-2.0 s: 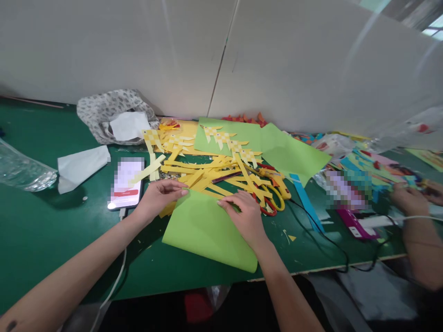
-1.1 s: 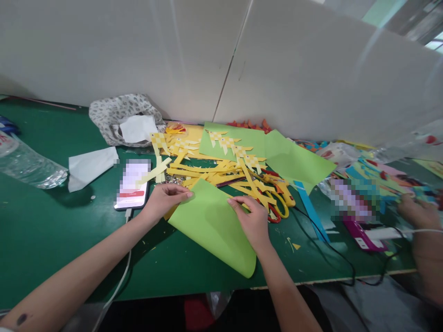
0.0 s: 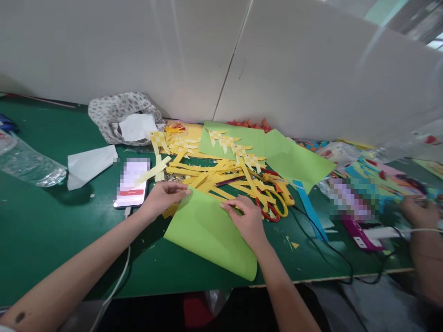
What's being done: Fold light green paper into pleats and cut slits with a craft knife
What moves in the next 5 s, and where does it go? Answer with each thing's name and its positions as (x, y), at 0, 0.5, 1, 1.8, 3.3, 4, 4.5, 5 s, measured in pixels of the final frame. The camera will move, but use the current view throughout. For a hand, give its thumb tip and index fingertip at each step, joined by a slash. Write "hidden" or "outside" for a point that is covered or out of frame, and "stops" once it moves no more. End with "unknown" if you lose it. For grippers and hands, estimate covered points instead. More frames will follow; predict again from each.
light green paper sheet: (211, 231) (207, 240) (200, 242) (201, 230) (205, 236) (204, 236) (203, 237) (200, 238)
left hand: (191, 192)/(189, 190) (192, 197)/(195, 192) (193, 207)/(198, 210) (192, 199)/(193, 198) (191, 205)/(194, 208) stops
right hand: (222, 203)/(223, 207) (213, 210)/(213, 215) (212, 213)/(213, 210) (233, 202)/(238, 195) (231, 208)/(233, 204) (231, 208)/(233, 199) (195, 220)/(200, 228) (176, 235)/(179, 242)

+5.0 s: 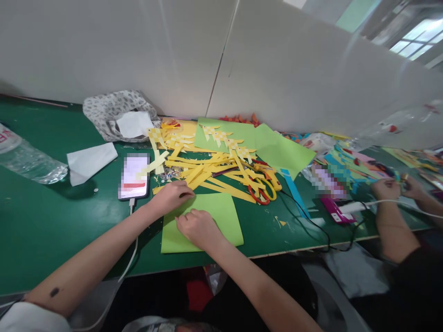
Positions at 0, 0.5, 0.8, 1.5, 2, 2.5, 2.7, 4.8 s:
light green paper sheet: (201, 221) (203, 221) (205, 219) (205, 217) (204, 221) (203, 221) (205, 219) (210, 200)
left hand: (190, 193)/(193, 197) (191, 194)/(194, 197) (191, 194)/(193, 198) (191, 194)/(192, 198) (191, 193)/(192, 197) (190, 193)/(192, 195) (189, 193)/(190, 196) (194, 188)/(194, 182)
right hand: (179, 220)/(182, 226) (147, 248)/(152, 252) (159, 235)/(171, 240) (222, 199)/(227, 209) (233, 192)/(238, 200) (187, 234)/(193, 238) (155, 279)/(164, 272) (212, 192)/(211, 191)

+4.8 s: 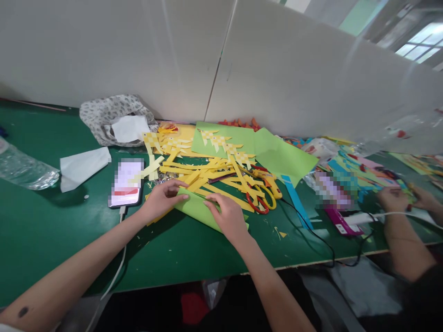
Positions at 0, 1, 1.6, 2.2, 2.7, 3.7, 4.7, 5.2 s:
light green paper sheet: (204, 209) (204, 212) (203, 215) (207, 209) (209, 215) (194, 212) (188, 232) (191, 230)
left hand: (187, 196)/(188, 189) (189, 197)/(188, 192) (183, 187)/(183, 189) (181, 182)/(181, 182) (181, 181)/(181, 184) (189, 192)/(189, 191) (178, 177)/(181, 190) (179, 178)/(182, 190)
right hand: (206, 201)/(205, 199) (205, 202)/(205, 204) (207, 205)/(204, 205) (213, 198)/(210, 200) (212, 201)/(210, 206) (202, 203)/(202, 210) (194, 205)/(196, 216) (197, 203)/(201, 214)

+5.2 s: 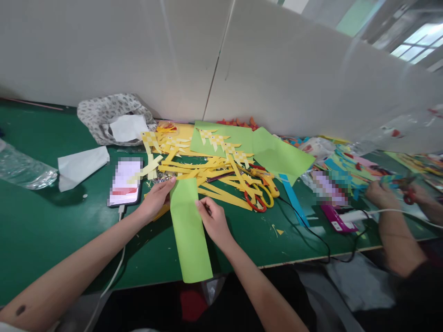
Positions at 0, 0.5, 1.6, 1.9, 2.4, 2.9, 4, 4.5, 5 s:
light green paper sheet: (190, 228) (193, 220) (197, 192) (197, 189) (200, 179) (201, 175) (193, 186) (198, 197) (196, 199)
left hand: (178, 177)/(181, 189) (187, 188)/(185, 201) (193, 195)/(193, 207) (191, 194)/(187, 207) (191, 195)/(186, 207) (193, 199)/(186, 206) (192, 199)/(184, 212) (197, 213)/(180, 226) (193, 200)/(180, 216)
right hand: (196, 201)/(199, 213) (204, 196)/(205, 207) (204, 194)/(204, 201) (201, 199)/(202, 196) (203, 197)/(205, 189) (206, 194)/(207, 191) (203, 197)/(204, 198) (204, 196)/(205, 198) (202, 200)/(204, 200)

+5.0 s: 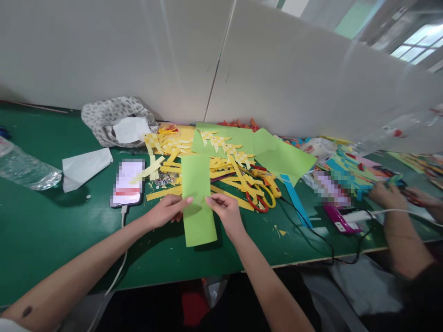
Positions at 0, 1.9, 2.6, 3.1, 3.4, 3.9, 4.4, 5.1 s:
light green paper sheet: (198, 199) (195, 231) (201, 187) (209, 183) (213, 172) (201, 200) (204, 203) (200, 200)
left hand: (195, 200)/(182, 217) (176, 183)/(174, 210) (197, 207)/(181, 223) (199, 215)/(182, 230) (196, 204)/(184, 216) (184, 194)/(185, 176) (192, 217)/(198, 211) (181, 189)/(177, 190)
right hand: (204, 200)/(206, 200) (198, 204)/(199, 211) (209, 193)/(209, 204) (217, 189)/(213, 197) (224, 190)/(222, 192) (218, 211)/(209, 210) (221, 214)/(215, 210) (212, 204)/(211, 206)

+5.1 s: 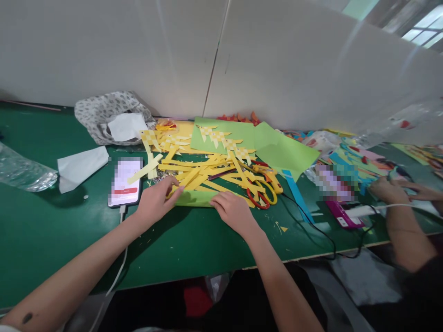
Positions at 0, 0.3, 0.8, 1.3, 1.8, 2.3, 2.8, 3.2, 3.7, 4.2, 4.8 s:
left hand: (180, 188)/(175, 189) (175, 187)/(176, 177) (191, 203)/(188, 199) (186, 196)/(185, 198) (187, 196)/(184, 191) (187, 197)/(186, 188) (190, 202)/(191, 198) (190, 201)/(191, 203) (189, 198)/(189, 198) (187, 198)/(186, 201) (188, 196)/(189, 194)
right hand: (212, 202)/(211, 204) (211, 207)/(212, 210) (211, 198)/(213, 202) (209, 200)/(213, 202) (210, 195)/(214, 196) (210, 196)/(207, 192) (208, 197)/(206, 200) (208, 199)/(206, 201) (204, 198)/(204, 202) (202, 199)/(197, 193) (206, 195)/(203, 195)

